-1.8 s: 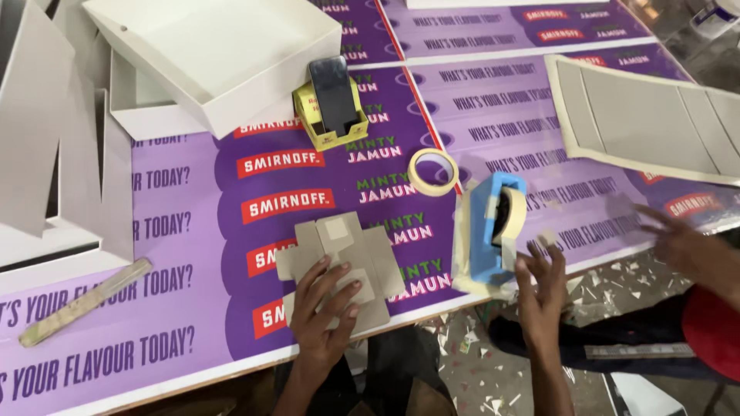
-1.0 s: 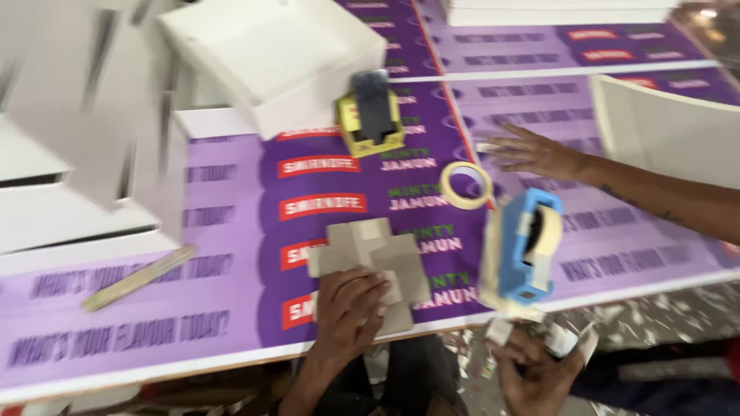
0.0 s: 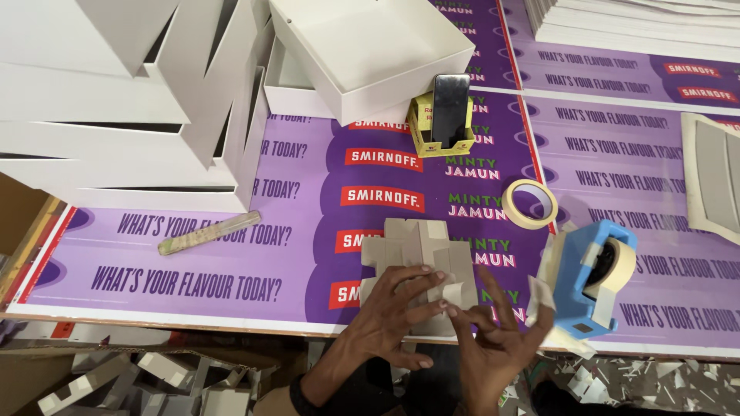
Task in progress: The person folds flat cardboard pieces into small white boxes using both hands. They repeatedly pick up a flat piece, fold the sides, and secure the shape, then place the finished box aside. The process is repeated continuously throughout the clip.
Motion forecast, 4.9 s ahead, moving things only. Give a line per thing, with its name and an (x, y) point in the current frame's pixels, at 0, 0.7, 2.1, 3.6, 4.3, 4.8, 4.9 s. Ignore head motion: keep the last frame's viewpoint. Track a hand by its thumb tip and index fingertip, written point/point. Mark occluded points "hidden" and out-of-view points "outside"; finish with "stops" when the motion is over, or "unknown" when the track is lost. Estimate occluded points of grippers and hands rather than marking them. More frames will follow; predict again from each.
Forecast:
grey cardboard box blank: (437, 261) (437, 257) (438, 264) (430, 257) (322, 325) hidden hidden
strip of masking tape: (540, 292) (487, 276) (478, 304) hidden hidden hidden hidden
left hand: (436, 367)/(444, 304) (428, 303)/(444, 277) (450, 310)/(445, 300) (453, 307)/(453, 287) (386, 330)/(371, 295) (370, 300)/(369, 270) (373, 300)/(378, 273)
right hand: (452, 309)/(534, 288) (441, 308)/(487, 281) (461, 309)/(484, 279) (441, 301)/(472, 268) (380, 369)/(393, 329) (440, 285)/(485, 260) (440, 287)/(481, 260)

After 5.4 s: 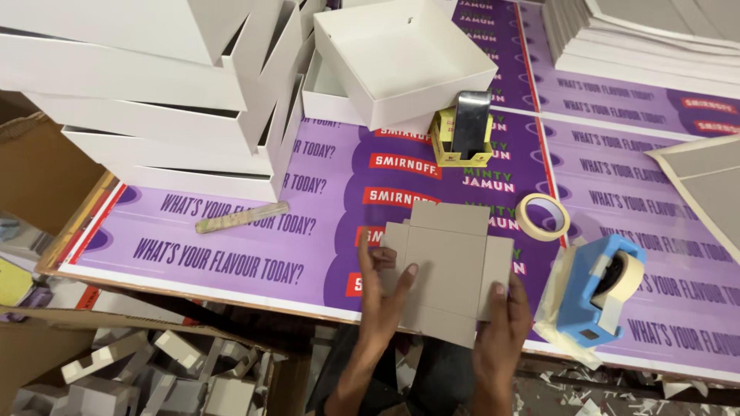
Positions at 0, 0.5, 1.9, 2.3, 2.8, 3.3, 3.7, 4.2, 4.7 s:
grey cardboard box blank: (446, 272) (440, 266) (445, 252) (452, 254) (447, 248) (452, 248) (460, 248) (455, 247) (456, 242)
strip of masking tape: hidden hidden hidden hidden hidden hidden hidden (609, 323) (673, 313)
left hand: (417, 269)/(371, 227) (404, 256)/(399, 239) (447, 288)/(452, 268) (456, 294)/(463, 279) (452, 288)/(454, 273) (450, 286)/(455, 274) stops
right hand: (497, 288)/(497, 271) (516, 310)/(498, 275) (452, 299)/(460, 283) (458, 293)/(468, 282) (452, 292)/(463, 280) (456, 307)/(474, 287) (648, 337)/(637, 323) (599, 331)/(598, 337) (630, 327)/(668, 314)

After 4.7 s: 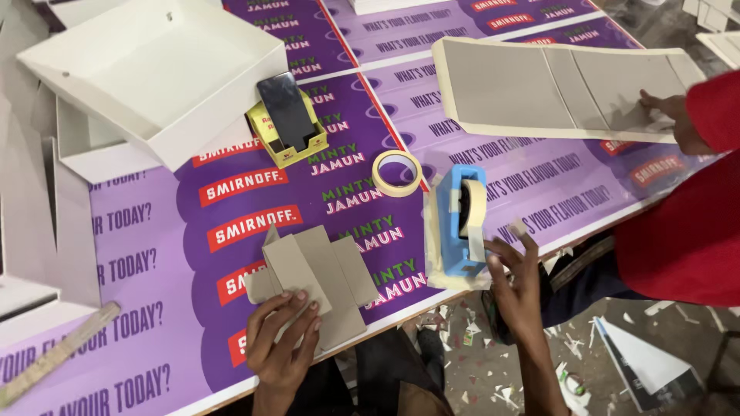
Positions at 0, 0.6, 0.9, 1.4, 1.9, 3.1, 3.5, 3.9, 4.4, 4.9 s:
grey cardboard box blank: (301, 275) (300, 271) (304, 279) (302, 283) (309, 275) (299, 289) (296, 291) (303, 294) (305, 288) (323, 293)
strip of masking tape: (518, 229) (525, 254) (548, 296) (386, 250) (382, 248) (343, 300) (337, 320) (331, 338) hidden hidden
left hand: (319, 317)/(314, 306) (320, 318)/(314, 305) (317, 324)/(319, 306) (331, 353)/(319, 317) (317, 328)/(315, 293) (306, 334)/(298, 328) (309, 335)/(300, 329) (310, 365)/(301, 334) (321, 333)/(310, 310) (332, 358)/(286, 313)
right hand: (494, 257)/(516, 230) (479, 279)/(517, 258) (479, 322)/(546, 289) (328, 317)/(380, 245) (335, 316)/(391, 260) (320, 332)/(335, 286) (352, 331)/(359, 307) (329, 339)/(358, 286) (337, 327)/(351, 303) (364, 323)/(379, 293)

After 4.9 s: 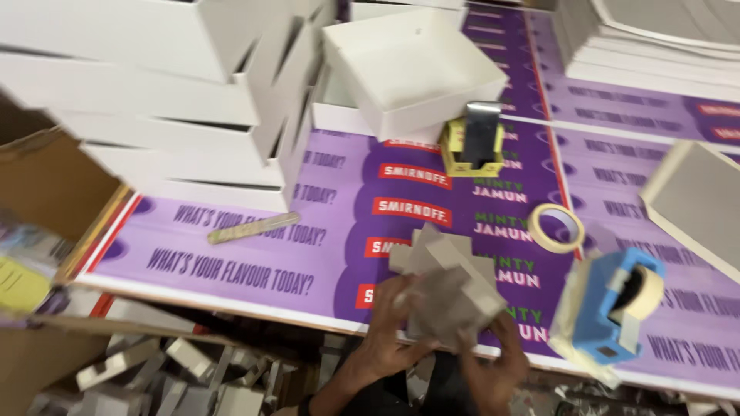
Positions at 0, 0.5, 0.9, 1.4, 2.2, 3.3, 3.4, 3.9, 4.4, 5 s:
grey cardboard box blank: (449, 289) (460, 343) (431, 279) (451, 278) (451, 269) (453, 267) (453, 268) (454, 266) (462, 267) (461, 272)
strip of masking tape: hidden hidden hidden hidden (618, 320) (677, 316) (670, 316) (680, 360) (690, 414) (556, 295)
left hand: (443, 342)/(425, 285) (448, 368)/(448, 322) (450, 305)/(416, 267) (466, 319)/(471, 300) (465, 308)/(465, 298) (468, 312)/(465, 300) (467, 312)/(466, 300) (467, 313)/(466, 301) (469, 310)/(476, 295) (463, 324)/(456, 296)
right hand: (466, 336)/(492, 316) (493, 334)/(515, 309) (446, 336)/(459, 304) (476, 312)/(466, 305) (645, 324)/(636, 315) (644, 331)/(674, 316) (631, 329)/(664, 315) (614, 353)/(670, 349) (610, 400)/(702, 412) (469, 321)/(550, 291)

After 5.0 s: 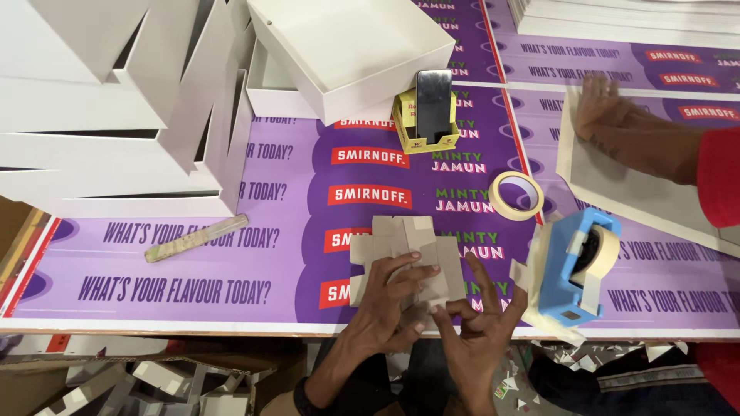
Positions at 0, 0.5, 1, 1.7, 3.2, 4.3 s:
strip of masking tape: (520, 275) (476, 268) (449, 274) (449, 291) hidden hidden
left hand: (429, 314)/(420, 285) (430, 319)/(433, 277) (428, 313)/(422, 281) (404, 305)/(398, 282) (427, 309)/(429, 295) (365, 312)/(362, 284)
right hand: (435, 309)/(515, 271) (431, 304)/(476, 269) (427, 310)/(457, 270) (418, 305)/(456, 270) (423, 308)/(462, 278) (437, 305)/(474, 275)

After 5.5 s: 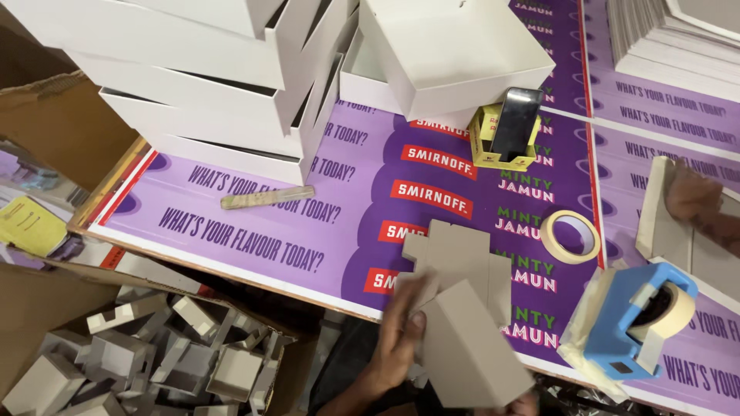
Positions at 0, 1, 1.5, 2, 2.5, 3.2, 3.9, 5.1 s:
grey cardboard box blank: (468, 344) (471, 263) (472, 263) (477, 255) (475, 260) (475, 256) (473, 253) (485, 265)
strip of masking tape: hidden hidden hidden hidden (648, 323) (679, 376) (686, 375) (545, 288)
left hand: (420, 316)/(425, 284) (478, 309)/(486, 296) (484, 310)/(486, 295) (483, 300)/(489, 289) (475, 298)/(482, 289) (473, 304)/(479, 292) (471, 296)/(478, 287) (482, 300)/(491, 270)
right hand: (489, 366)/(493, 344) (478, 308)/(482, 299) (483, 312)/(489, 306) (571, 340)/(609, 327) (641, 340)/(644, 339) (658, 378)/(669, 383) (612, 363)/(692, 368) (482, 306)/(544, 284)

